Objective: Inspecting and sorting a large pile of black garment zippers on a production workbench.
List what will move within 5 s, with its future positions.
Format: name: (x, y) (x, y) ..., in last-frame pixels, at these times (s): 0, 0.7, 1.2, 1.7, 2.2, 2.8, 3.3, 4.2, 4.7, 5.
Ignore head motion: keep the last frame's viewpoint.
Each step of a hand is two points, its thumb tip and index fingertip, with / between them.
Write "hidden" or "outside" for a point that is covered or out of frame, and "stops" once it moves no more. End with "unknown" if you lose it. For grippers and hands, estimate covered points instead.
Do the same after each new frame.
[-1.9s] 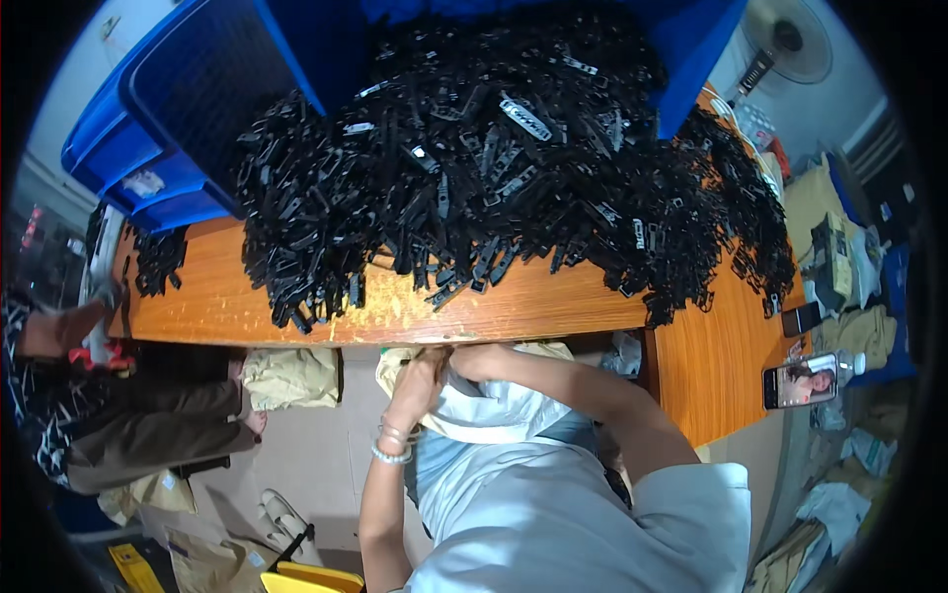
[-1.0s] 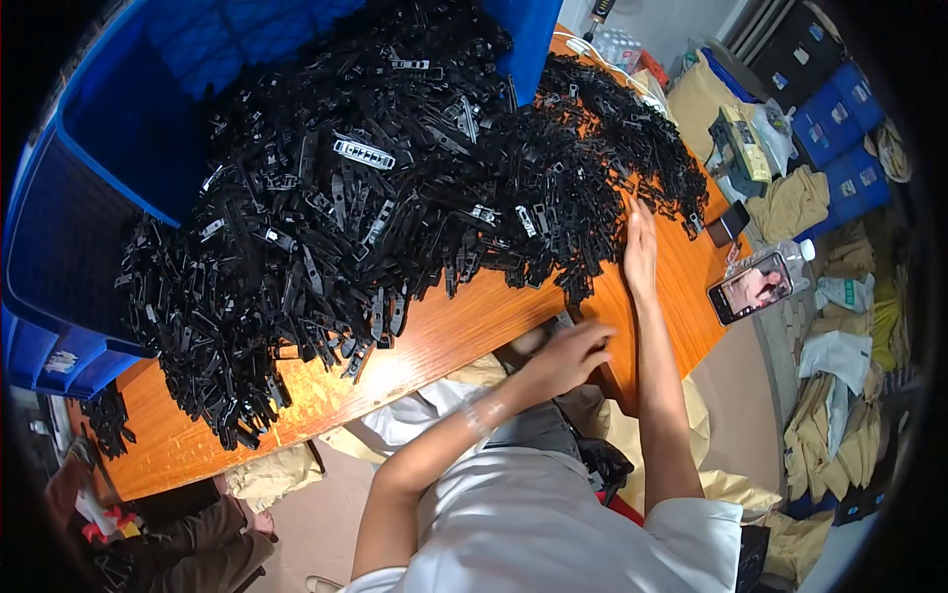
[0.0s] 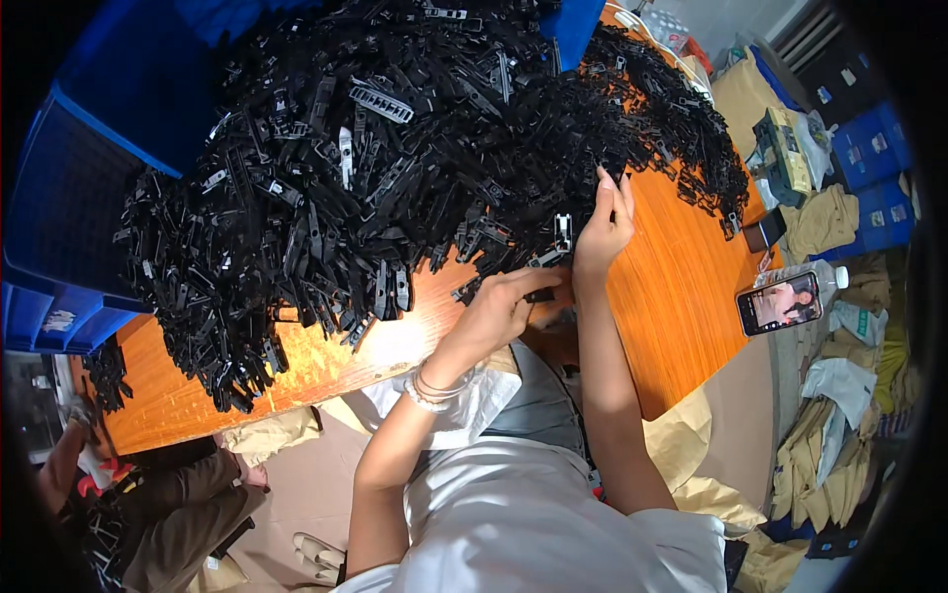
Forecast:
heap of small black plastic frames: (548, 178) (519, 200) (532, 207) (525, 224) stops
black plastic clip: (539, 295) (513, 310) (515, 334) (485, 332) (477, 350) (500, 351) (460, 342) (428, 360) (419, 387) (422, 394)
left hand: (529, 298)/(555, 277) (500, 303)/(523, 291) (505, 338)/(525, 318) (496, 345)/(498, 310) (497, 366)/(493, 333) (450, 343)/(450, 327) (429, 291)/(420, 285) (435, 378)/(434, 364) (430, 405)/(432, 397) (322, 321)/(320, 314)
right hand: (605, 182)/(598, 169) (583, 191)/(575, 177) (578, 246)/(583, 230) (546, 246)/(545, 238) (503, 345)/(491, 329) (519, 353)/(515, 347) (479, 347)/(473, 344) (458, 368)/(466, 358) (444, 391)/(440, 369) (449, 390)/(437, 376)

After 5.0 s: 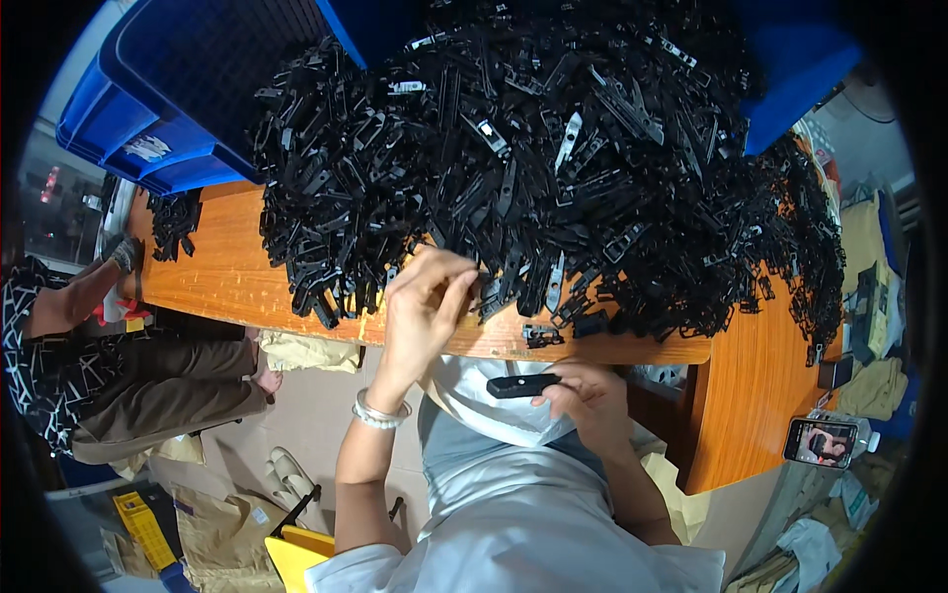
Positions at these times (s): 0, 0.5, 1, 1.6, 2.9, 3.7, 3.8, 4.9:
black plastic clip: (523, 385) (520, 388) (538, 361) (540, 374) (531, 401) hidden hidden hidden
long black plastic clip cover: (490, 136) (493, 187) (495, 244) (531, 348) (528, 384) hidden hidden hidden
left hand: (468, 275)/(469, 268) (477, 138)/(484, 127) (500, 250)/(477, 212) (530, 393)/(525, 335) (525, 421)/(523, 377) (527, 343)/(526, 331) (527, 343)/(525, 333) (516, 353)/(515, 343)
right hand: (550, 392)/(544, 375) (545, 394)/(542, 378) (561, 371)/(557, 352) (562, 381)/(567, 357) (555, 407)/(554, 372) (547, 358)/(559, 334) (544, 358)/(558, 333) (544, 349)/(546, 337)

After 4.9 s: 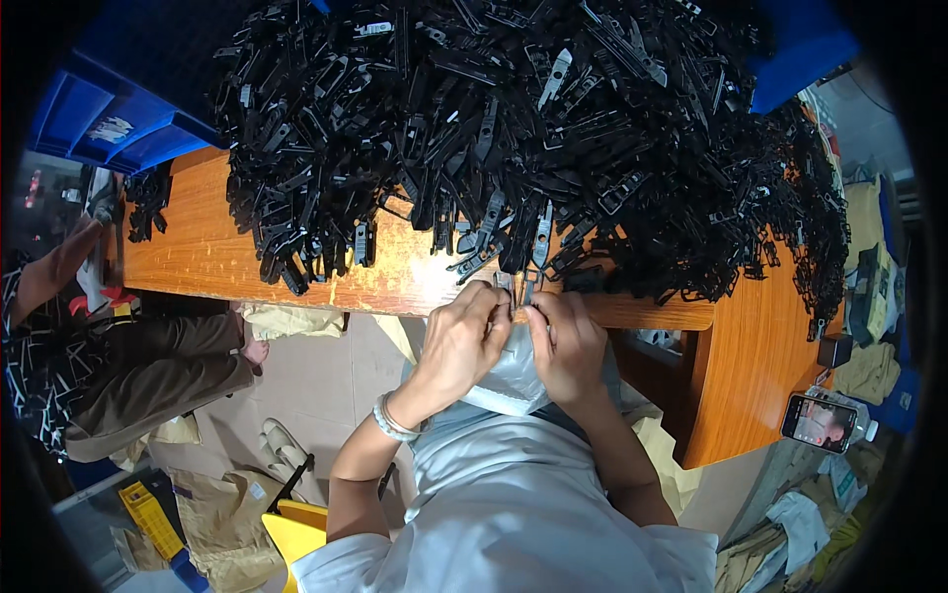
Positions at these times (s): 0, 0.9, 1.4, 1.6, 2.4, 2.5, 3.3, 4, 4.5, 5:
black plastic clip: (521, 298) (507, 336) (510, 334) (510, 332) (519, 330) (540, 330) (552, 313) (545, 315) (533, 321) (566, 312)
small black plastic clip piece: (363, 243) (389, 252) (413, 262) (423, 264) hidden hidden hidden hidden hidden hidden
left hand: (502, 314)/(500, 302) (386, 261)/(371, 255) (388, 278)/(401, 248) (408, 280)/(411, 264) (514, 341)/(502, 302) (526, 326)/(517, 302) (511, 300)/(524, 304) (513, 294)/(519, 337) (548, 330)/(544, 346) (464, 90)/(466, 60)
right hand: (533, 309)/(534, 295) (513, 352)/(525, 344) (517, 350)/(529, 342) (518, 349)/(529, 341) (534, 352)/(532, 337) (545, 357)/(548, 342) (574, 330)/(576, 322) (574, 332)/(570, 338) (563, 333)/(566, 306) (595, 325)/(590, 301)

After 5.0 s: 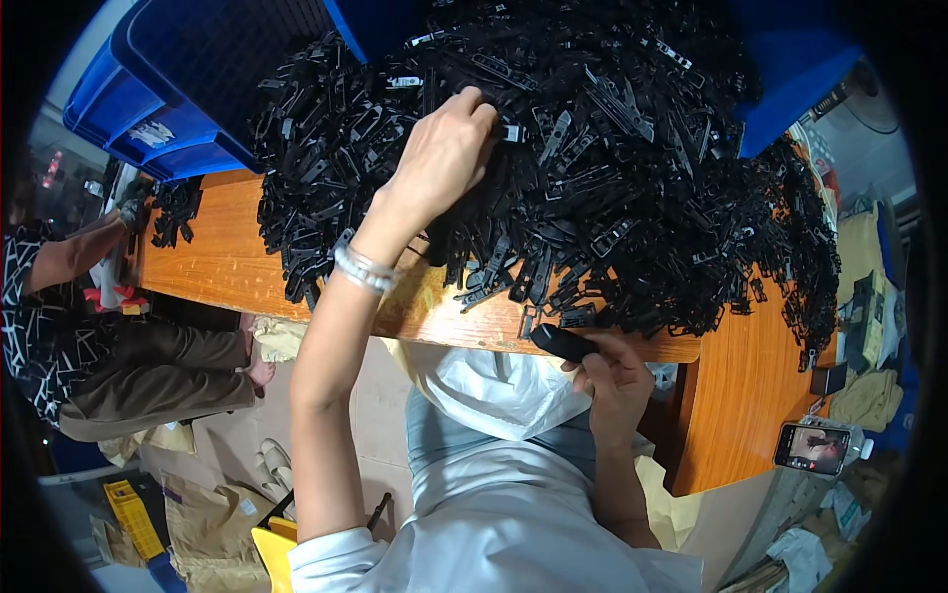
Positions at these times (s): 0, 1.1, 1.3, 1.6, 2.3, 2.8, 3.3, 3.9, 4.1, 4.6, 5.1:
black plastic clip: (563, 344) (520, 370) (513, 381) (497, 369) hidden hidden hidden hidden hidden hidden hidden
black plastic clip: hidden hidden hidden hidden (499, 348) (544, 357) (536, 340) (506, 345) (505, 353) (528, 351) (550, 338)
left hand: (482, 143)/(485, 117) (516, 389)/(518, 354) (489, 375)/(489, 349) (364, 292)/(356, 292) (487, 364)/(488, 328) (502, 335)/(506, 316) (492, 339)/(491, 327) (512, 364)/(513, 351) (520, 367)/(516, 355) (439, 90)/(421, 93) (503, 252)/(529, 214)
right hand: (589, 355)/(584, 334) (537, 377)/(547, 347) (536, 385)/(540, 359) (536, 379)/(532, 363) (519, 366)/(509, 356) (546, 376)/(556, 360) (558, 347)/(547, 347) (535, 364)/(536, 359) (530, 369)/(536, 347) (553, 366)/(551, 344) (575, 357)/(573, 330)

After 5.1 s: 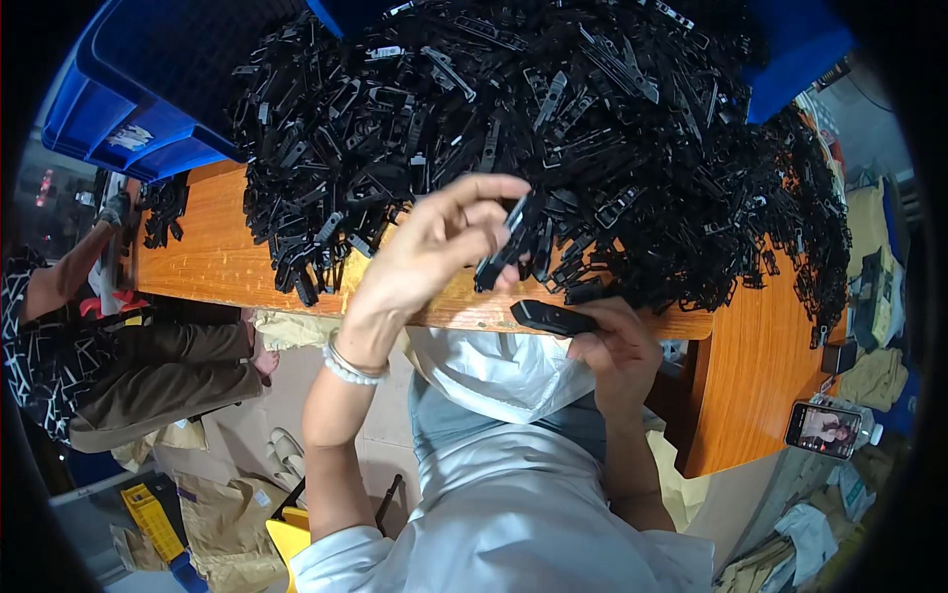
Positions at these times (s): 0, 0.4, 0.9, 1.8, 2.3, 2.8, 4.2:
black plastic clip: (554, 319) (538, 324) (525, 340) hidden hidden hidden hidden
black plastic clip: hidden hidden hidden hidden (404, 267) (518, 319) (517, 330)
long black plastic clip cover: (505, 240) (514, 307) (517, 320) hidden hidden hidden hidden
left hand: (498, 229)/(525, 186) (503, 321)/(529, 292) (517, 363)/(521, 312) (330, 239)/(318, 224) (411, 285)/(396, 284) (521, 338)/(532, 302) (521, 341)/(524, 329)
right hand: (581, 338)/(578, 310) (567, 340)/(563, 315) (547, 345)/(557, 309) (534, 374)/(529, 359) (558, 336)/(556, 326) (586, 281)/(582, 271) (553, 367)/(549, 364)

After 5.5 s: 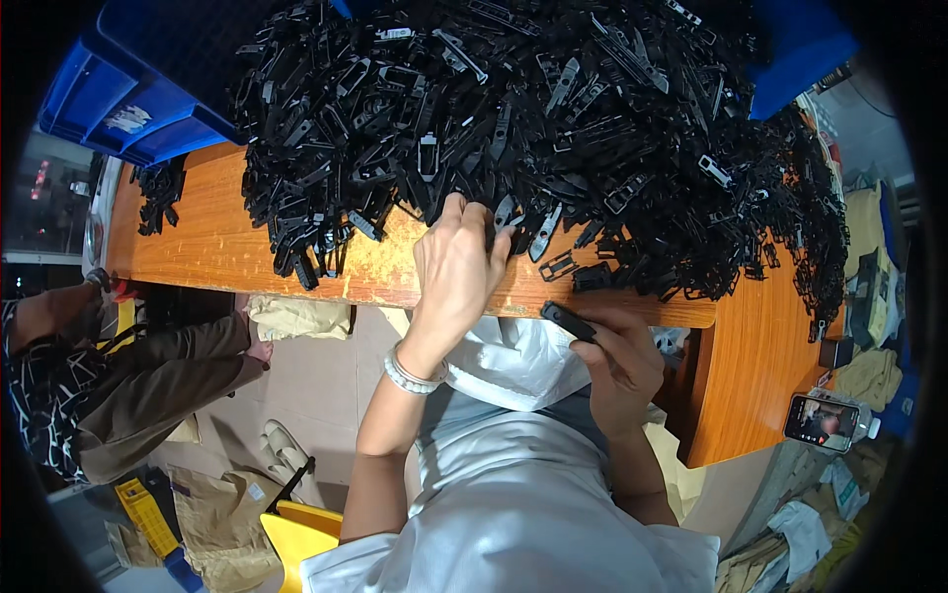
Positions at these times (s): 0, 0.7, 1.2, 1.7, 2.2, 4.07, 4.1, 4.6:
black plastic clip: (569, 322) (534, 306) (529, 308) (569, 306) (554, 303) hidden hidden hidden
black plastic clip: hidden hidden hidden hidden hidden (500, 290) (506, 294) (550, 305)
long black plastic clip cover: (461, 55) (461, 55) (461, 55) (498, 156) (533, 275) hidden hidden hidden
small black plastic frame: (557, 267) (557, 267) (557, 267) (557, 267) hidden (548, 275) (544, 284) hidden
left hand: (504, 229)/(485, 222) (513, 311)/(518, 297) (539, 325)/(535, 316) (455, 53)/(462, 43) (496, 296)/(524, 246) (477, 280)/(490, 260) (485, 283)/(503, 267) (537, 295)/(544, 283)
right hand: (578, 344)/(582, 329) (565, 312)/(559, 310) (553, 331)/(557, 302) (592, 324)/(591, 305) (586, 323)/(581, 296) (569, 291)/(556, 280) (564, 302)/(549, 291) (557, 337)/(563, 319)

